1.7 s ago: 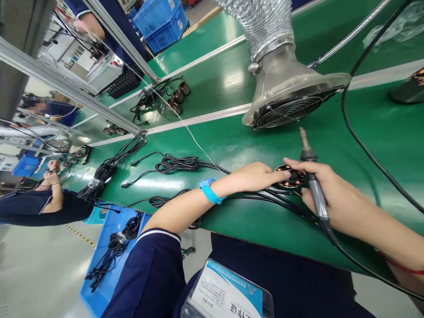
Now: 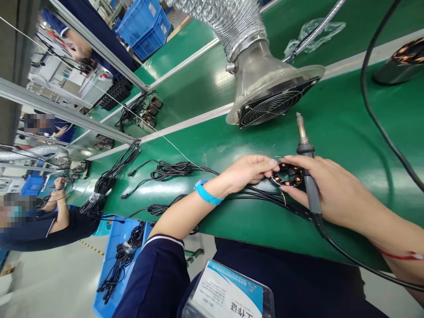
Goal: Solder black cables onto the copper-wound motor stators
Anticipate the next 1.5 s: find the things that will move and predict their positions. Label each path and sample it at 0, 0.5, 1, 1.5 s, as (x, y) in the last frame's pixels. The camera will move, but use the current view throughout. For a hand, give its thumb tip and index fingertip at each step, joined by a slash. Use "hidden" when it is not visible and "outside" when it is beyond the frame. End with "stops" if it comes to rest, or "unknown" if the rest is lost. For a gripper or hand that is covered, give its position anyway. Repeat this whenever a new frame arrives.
soldering iron: (309, 177) (319, 166) (318, 171) (353, 166)
copper-wound motor stator: (288, 175) (295, 168) (294, 172) (299, 166)
left hand: (277, 161)/(273, 171) (294, 198)/(279, 191) (282, 172)/(279, 181) (277, 202)/(276, 199)
right hand: (282, 184)/(283, 161) (289, 179)/(297, 149) (288, 182)/(292, 153) (315, 173)/(323, 139)

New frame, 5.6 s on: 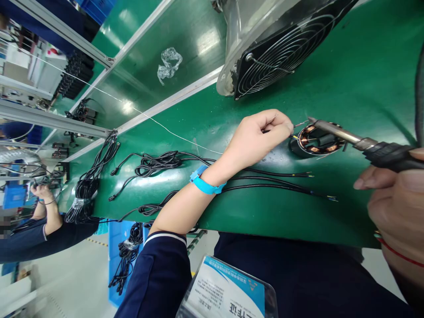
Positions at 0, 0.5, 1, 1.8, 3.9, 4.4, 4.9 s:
soldering iron: hidden hidden outside (388, 136) (379, 184) (384, 181) (418, 158)
black power cable: (161, 163) (161, 162) (157, 164) (153, 168) (165, 164) stops
thin silver solder wire: (179, 137) (179, 137) (181, 135) (184, 126) (195, 131) stops
left hand: (289, 127)/(288, 134) (288, 127)/(288, 134) (290, 116)/(285, 121) (290, 123)/(309, 117) (286, 141)/(285, 147) stops

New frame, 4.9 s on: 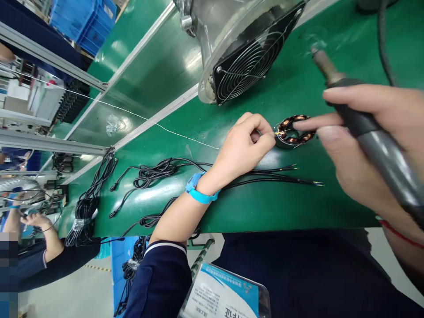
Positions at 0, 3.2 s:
copper-wound motor stator: (294, 132) (206, 130)

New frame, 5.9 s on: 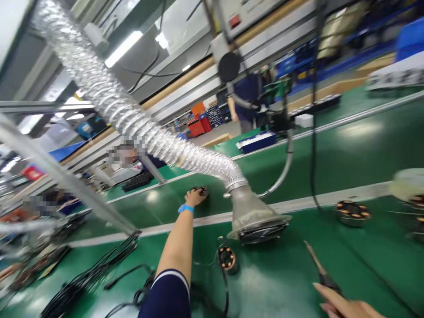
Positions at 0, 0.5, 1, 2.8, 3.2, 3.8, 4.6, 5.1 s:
copper-wound motor stator: (201, 193) (197, 197) outside hidden hidden outside outside outside
left hand: (207, 197)/(202, 191) (202, 195)/(196, 197) outside unknown

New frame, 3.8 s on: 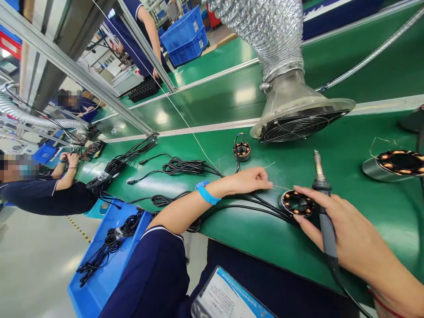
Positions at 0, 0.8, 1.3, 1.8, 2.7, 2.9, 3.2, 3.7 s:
soldering iron: (325, 216) (321, 216) (321, 214) (331, 212) (353, 221) (348, 220) (352, 218) (345, 210)
copper-wound motor stator: (296, 205) (296, 205) (298, 205) (307, 200) (308, 194) stops
left hand: (273, 188)/(266, 186) (296, 182)/(281, 183) (293, 193)/(283, 200) (291, 206)/(291, 209) (286, 215)/(279, 206) (294, 209)/(285, 206) (295, 201)/(290, 209) (303, 208)/(290, 213)
right hand: (297, 216)/(296, 189) (293, 214)/(294, 188) (295, 213)/(296, 187) (305, 208)/(308, 181) (316, 215)/(323, 190) (311, 212)/(317, 189) (308, 210)/(322, 186) (303, 203)/(316, 180)

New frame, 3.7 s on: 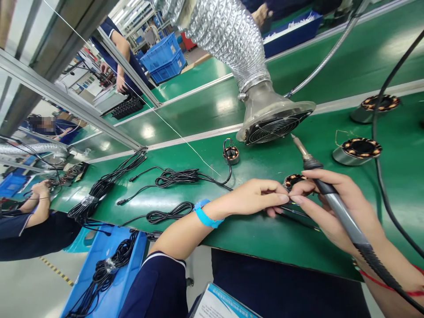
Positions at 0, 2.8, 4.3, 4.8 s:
soldering iron: (329, 194) (348, 189) hidden hidden
black power cable: (168, 214) (176, 209) stops
thin silver solder wire: (200, 158) (212, 163) (217, 165) (217, 166)
left hand: (295, 199)/(284, 206) (273, 175)/(270, 180) (278, 186)/(275, 190) (278, 185)/(274, 189)
right hand: (294, 194)/(300, 171) (313, 185)/(316, 164) unknown

